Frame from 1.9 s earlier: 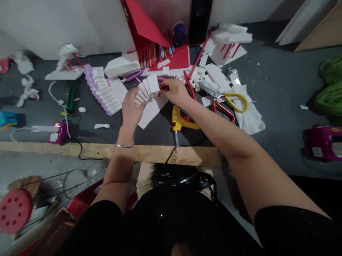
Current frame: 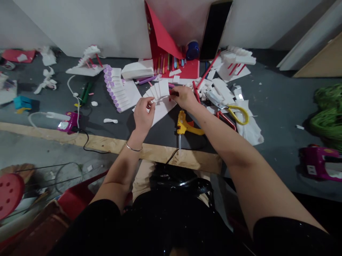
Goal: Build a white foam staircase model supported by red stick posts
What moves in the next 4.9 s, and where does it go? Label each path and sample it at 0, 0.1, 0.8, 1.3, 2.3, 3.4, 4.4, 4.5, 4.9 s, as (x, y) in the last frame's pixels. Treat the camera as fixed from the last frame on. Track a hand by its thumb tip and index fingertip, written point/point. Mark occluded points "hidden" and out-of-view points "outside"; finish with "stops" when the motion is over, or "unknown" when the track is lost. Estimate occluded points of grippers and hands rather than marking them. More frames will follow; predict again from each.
short red stick: (170, 97) (171, 97) (173, 94) (186, 100) (185, 100) (185, 96) (185, 101) (183, 101) (179, 105)
scissors with red and yellow handles: (223, 110) (223, 110) (223, 110) (223, 110) (220, 107) (207, 115) (212, 115) (214, 115) (214, 118)
left hand: (153, 104)/(154, 101) (153, 104)/(154, 101) (159, 100)/(159, 98) (180, 107)/(179, 106) (186, 103)/(184, 110) (187, 97)/(183, 106) (187, 95)/(187, 107) (186, 95)/(186, 106) (181, 99)/(181, 104)
right hand: (170, 98)/(168, 98) (170, 98)/(168, 98) (171, 96)/(170, 97) (187, 100)/(185, 99) (224, 120)/(224, 110) (193, 124)/(200, 116) (200, 122)/(207, 115) (203, 123)/(210, 115) (216, 128)/(210, 117)

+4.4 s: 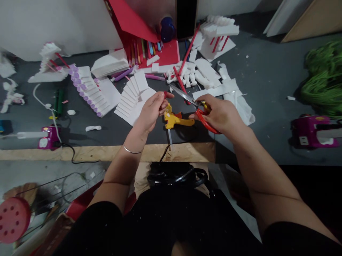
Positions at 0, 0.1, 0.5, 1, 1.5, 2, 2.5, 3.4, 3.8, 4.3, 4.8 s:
short red stick: (166, 95) (164, 94) (161, 99) (159, 93) (155, 89) (154, 89) (152, 90) stops
left hand: (167, 87)/(170, 100) (165, 88)/(168, 99) (162, 92)/(162, 99) (164, 93)/(159, 98) (145, 85)/(141, 83) (148, 95)/(136, 79) (147, 93)/(138, 81) (149, 93)/(142, 81) (150, 93)/(143, 81) stops
right hand: (187, 114)/(194, 104) (191, 114)/(197, 103) (205, 116)/(198, 106) (157, 105)/(158, 97) (155, 98)/(156, 98) (156, 94)/(152, 95) (152, 93)/(149, 95) (151, 93)/(149, 94) (151, 94)/(148, 93) (152, 96)/(148, 91) (149, 94)/(148, 93)

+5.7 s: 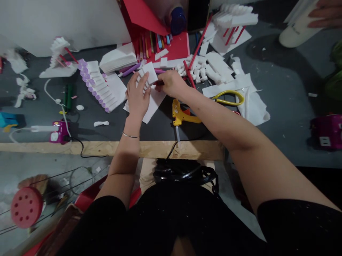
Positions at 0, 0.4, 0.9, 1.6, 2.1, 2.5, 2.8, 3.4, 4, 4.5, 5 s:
white foam staircase model: (148, 91) (147, 90) (148, 90) (146, 92) (146, 91) (147, 90) (148, 90) (150, 89) (136, 97) stops
short red stick: (159, 83) (158, 83) (158, 83) (157, 84) (158, 82) (159, 81) (160, 82) (157, 88) (157, 88) (157, 91) (155, 92)
left hand: (152, 88)/(146, 75) (151, 88)/(147, 74) (152, 88)/(147, 74) (134, 95)/(126, 80) (148, 103)/(138, 87) (152, 94)/(145, 77) (158, 90)/(154, 75) (151, 90)/(145, 76) (149, 125)/(149, 116) (151, 126)/(151, 117) (152, 123)/(154, 123)
right hand: (158, 89)/(156, 89) (156, 89)/(153, 89) (156, 88)/(153, 87) (157, 90)/(153, 88) (158, 86)/(155, 85) (159, 87)/(154, 86) (158, 87)/(155, 85) (165, 83)/(159, 82) (169, 93)/(164, 92) (160, 94)/(158, 92) (197, 78)/(199, 82)

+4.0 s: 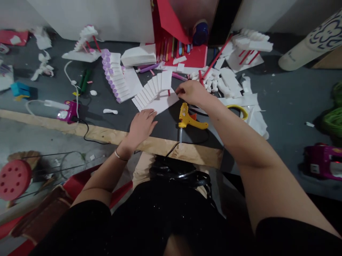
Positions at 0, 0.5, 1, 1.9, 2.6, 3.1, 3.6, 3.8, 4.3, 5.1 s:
medium red stick: (201, 79) (201, 79) (201, 79) (196, 79) (179, 97) (184, 94) (196, 82) (200, 79) stops
long red stick: (216, 58) (216, 58) (216, 58) (216, 58) (216, 58) (225, 51) (224, 64) (216, 67) (171, 109) (145, 122)
left hand: (155, 122)/(156, 114) (156, 123)/(158, 114) (159, 119)/(160, 120) (192, 72)/(195, 77) (182, 88)/(185, 94) (185, 80)/(190, 84) unknown
right hand: (179, 96)/(174, 94) (171, 95)/(169, 93) (208, 87)/(209, 91) (191, 92)/(196, 96) (208, 77)/(202, 77) (217, 73)/(207, 79) (215, 110)/(210, 112) (213, 113)/(206, 115) (215, 119)/(214, 116) (219, 118)/(215, 115)

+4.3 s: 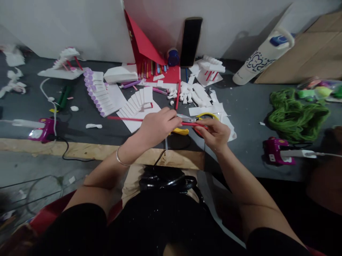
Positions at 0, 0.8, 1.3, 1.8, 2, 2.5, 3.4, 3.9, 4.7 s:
scissors with red and yellow handles: (196, 119) (194, 121) (194, 119) (207, 119) (195, 132) (194, 130) (188, 132) (200, 129) (201, 123)
long red stick: (155, 121) (133, 134) (132, 133) (141, 126) (143, 122) (150, 119) (137, 124) (125, 132) (127, 134)
left hand: (178, 122)/(175, 123) (143, 125)/(147, 123) (145, 123)/(147, 123) (153, 118)/(154, 121) (152, 115)/(153, 118) (153, 113)/(155, 118) (149, 115)/(150, 118) (138, 126)/(140, 120) (140, 131)/(138, 126)
right hand: (193, 127)/(193, 125) (199, 125)/(195, 123) (202, 129)/(200, 123) (201, 128)/(201, 116) (185, 144)/(190, 132) (180, 137)/(186, 129) (176, 139)/(181, 132) (193, 135)/(197, 128) (198, 130)/(197, 120)

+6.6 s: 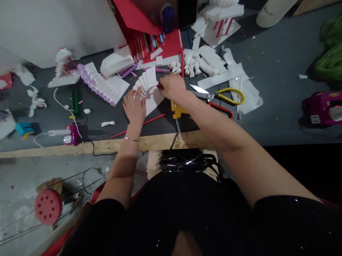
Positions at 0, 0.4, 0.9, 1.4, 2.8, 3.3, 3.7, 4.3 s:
white foam staircase model: (148, 90) (148, 88) (149, 86) (144, 83) stops
left hand: (144, 98)/(139, 87) (144, 98)/(139, 87) (156, 87)/(146, 72) (166, 87)/(158, 88) (165, 90)/(162, 94) (166, 87)/(163, 93) (162, 88)/(159, 92) (166, 93)/(162, 96)
right hand: (162, 88)/(160, 86) (166, 82)/(161, 84) (168, 84)/(162, 85) (165, 90)/(161, 89) (171, 93)/(168, 98) (171, 93)/(167, 97) (178, 91)/(175, 87) (170, 98)/(164, 101)

